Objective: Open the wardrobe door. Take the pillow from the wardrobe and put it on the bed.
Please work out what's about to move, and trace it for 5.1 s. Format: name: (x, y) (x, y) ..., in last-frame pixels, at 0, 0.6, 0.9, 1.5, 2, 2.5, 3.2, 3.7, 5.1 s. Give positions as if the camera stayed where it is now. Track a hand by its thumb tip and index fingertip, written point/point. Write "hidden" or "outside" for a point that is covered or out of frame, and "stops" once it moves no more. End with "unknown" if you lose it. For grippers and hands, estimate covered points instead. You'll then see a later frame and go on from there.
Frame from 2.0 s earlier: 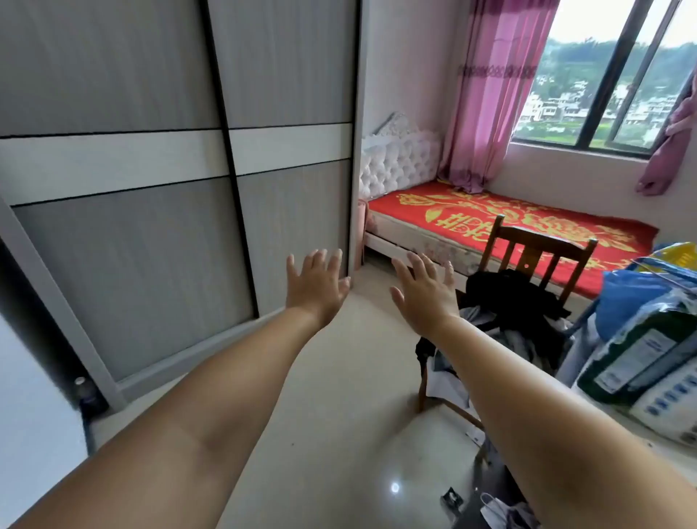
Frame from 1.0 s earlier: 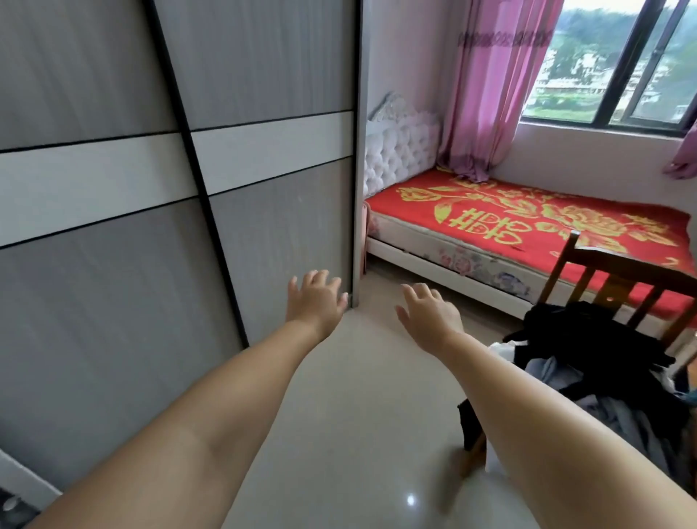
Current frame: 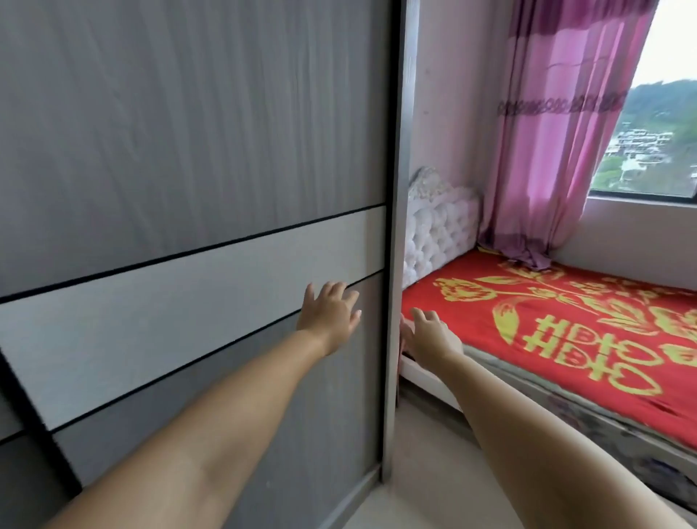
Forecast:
gray sliding wardrobe door with white stripe: (223, 286) (223, 286) (296, 230) (293, 237) (239, 245) (95, 309) outside outside hidden
left hand: (357, 309)/(353, 292) (375, 240)/(384, 229) (382, 242)/(389, 233) (381, 241)/(387, 232) (341, 243)/(348, 240) (265, 269)/(268, 267) (93, 371)/(89, 344) (19, 395)/(13, 370) (258, 385)/(253, 377)
right hand: (403, 321)/(412, 311) (371, 253)/(388, 250) (374, 254)/(388, 256) (371, 254)/(388, 254) (343, 270)/(353, 265) (267, 307)/(273, 302) (117, 380)/(158, 381) (48, 410)/(96, 416) (288, 364)/(287, 357)

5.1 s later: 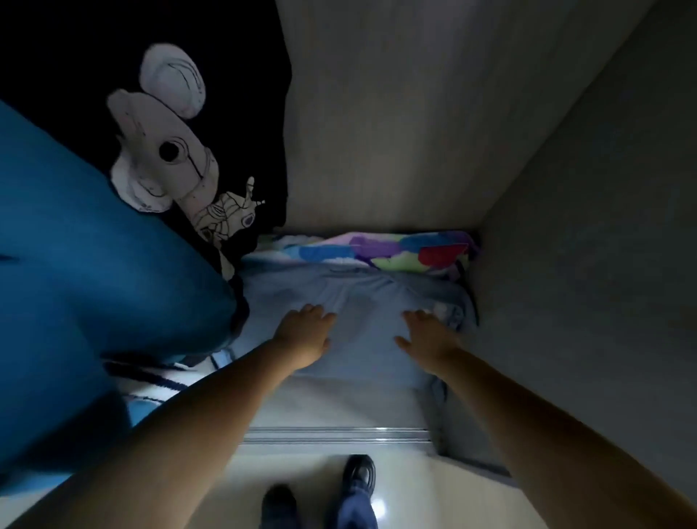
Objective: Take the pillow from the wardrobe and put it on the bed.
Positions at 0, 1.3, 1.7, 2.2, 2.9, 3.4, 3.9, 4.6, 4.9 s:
plain blue pillow: (354, 322) (354, 351) (376, 380) (374, 476) hidden hidden outside outside outside
left hand: (327, 335)/(333, 309) (321, 323)/(309, 324) (341, 333)/(336, 322) (347, 401)/(347, 366) outside unknown
right hand: (394, 335)/(404, 310) (380, 352)/(389, 348) (412, 396)/(430, 389) (436, 521)/(452, 506) unknown

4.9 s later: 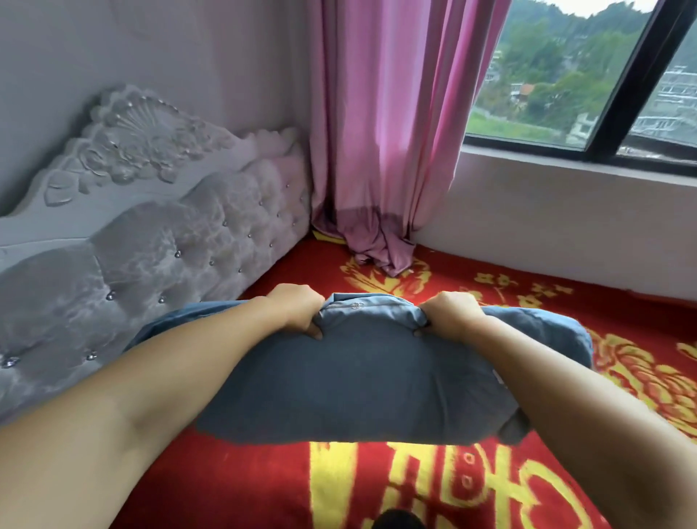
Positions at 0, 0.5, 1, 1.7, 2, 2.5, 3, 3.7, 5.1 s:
plain blue pillow: (365, 373) (412, 262) (353, 240) (351, 212) (348, 216) (323, 242) (321, 251) (330, 245) (324, 250)
left hand: (321, 339)/(312, 314) (376, 254)/(364, 239) (324, 228)/(319, 220) (330, 207)/(315, 207) (332, 217)/(318, 220) (297, 239)/(284, 232) (297, 240)/(279, 231) (280, 231)/(284, 230) (312, 218)/(307, 215)
right hand: (411, 328)/(423, 317) (439, 240)/(444, 236) (382, 214)/(387, 212) (358, 184)/(359, 179) (355, 194)/(353, 191) (334, 242)/(329, 231) (356, 257)/(369, 268) (362, 249)/(374, 250) (351, 218)/(357, 207)

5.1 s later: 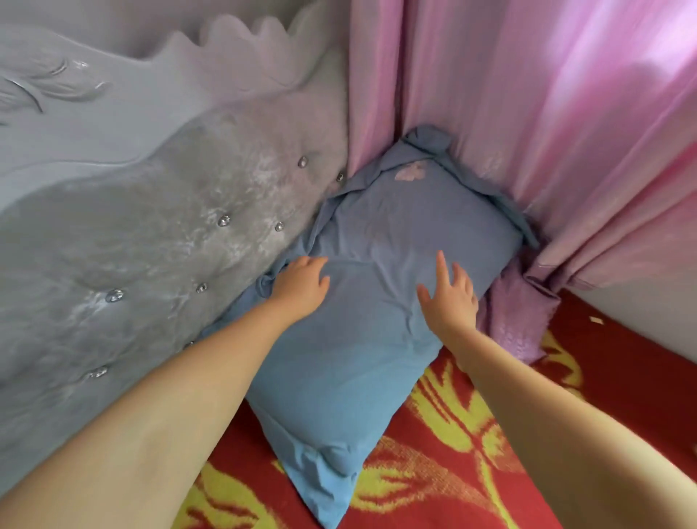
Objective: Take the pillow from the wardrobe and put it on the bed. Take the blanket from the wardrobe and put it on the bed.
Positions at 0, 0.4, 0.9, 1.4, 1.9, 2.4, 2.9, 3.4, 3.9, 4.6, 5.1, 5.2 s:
left hand: (326, 275)/(321, 256) (309, 237)/(308, 211) outside outside/(31, 332) outside outside unknown
right hand: (421, 282)/(443, 252) (412, 227)/(413, 187) (89, 284)/(102, 228) (164, 434)/(198, 350) unknown

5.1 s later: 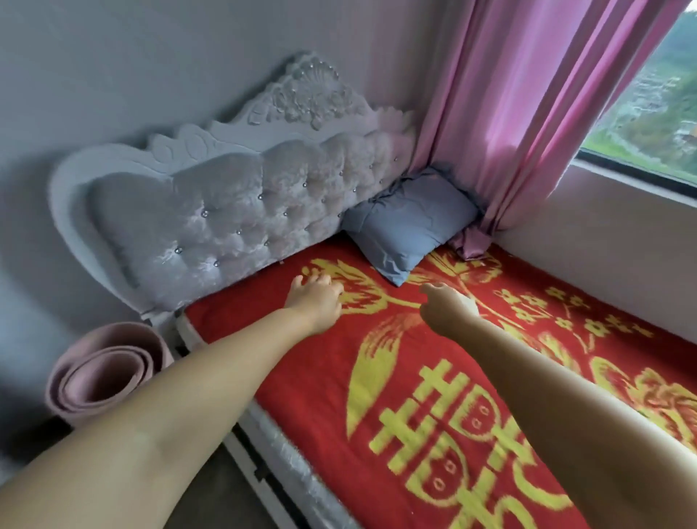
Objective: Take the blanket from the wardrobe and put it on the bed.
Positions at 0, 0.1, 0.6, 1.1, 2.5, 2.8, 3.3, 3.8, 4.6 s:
left hand: (340, 300)/(339, 291) (304, 338)/(303, 327) outside unknown
right hand: (432, 303)/(423, 293) (400, 344)/(391, 332) outside/(145, 503) outside outside outside outside outside outside

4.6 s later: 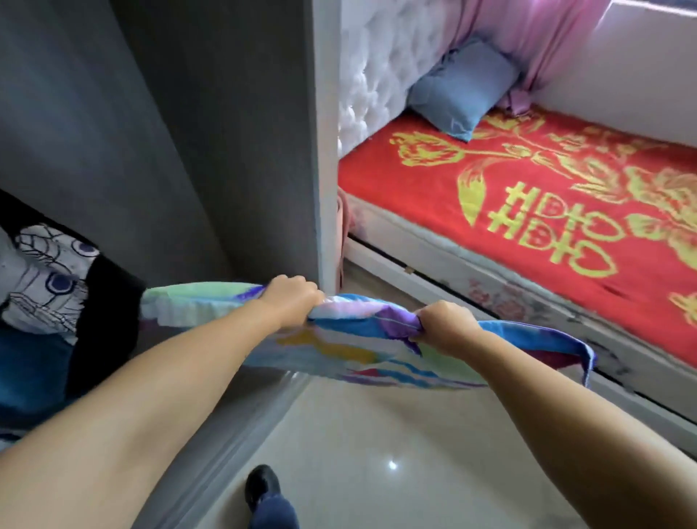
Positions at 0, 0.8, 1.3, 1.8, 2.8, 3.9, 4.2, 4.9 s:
multicolored feather-print pillow: (365, 340) (518, 219) (480, 159) (423, 150) (394, 188) (395, 167) (397, 165) (401, 167)
left hand: (312, 317)/(318, 306) (498, 184)/(494, 180) (462, 125)/(458, 121) (419, 117)/(410, 115) (379, 150)/(367, 146) (358, 129)/(355, 133) (369, 134)/(367, 130) (422, 78)/(423, 75)
right hand: (408, 335)/(419, 334) (599, 181)/(601, 182) (526, 111)/(534, 110) (458, 101)/(462, 100) (421, 174)/(440, 185) (419, 162)/(431, 166) (419, 158)/(433, 158) (452, 85)/(453, 83)

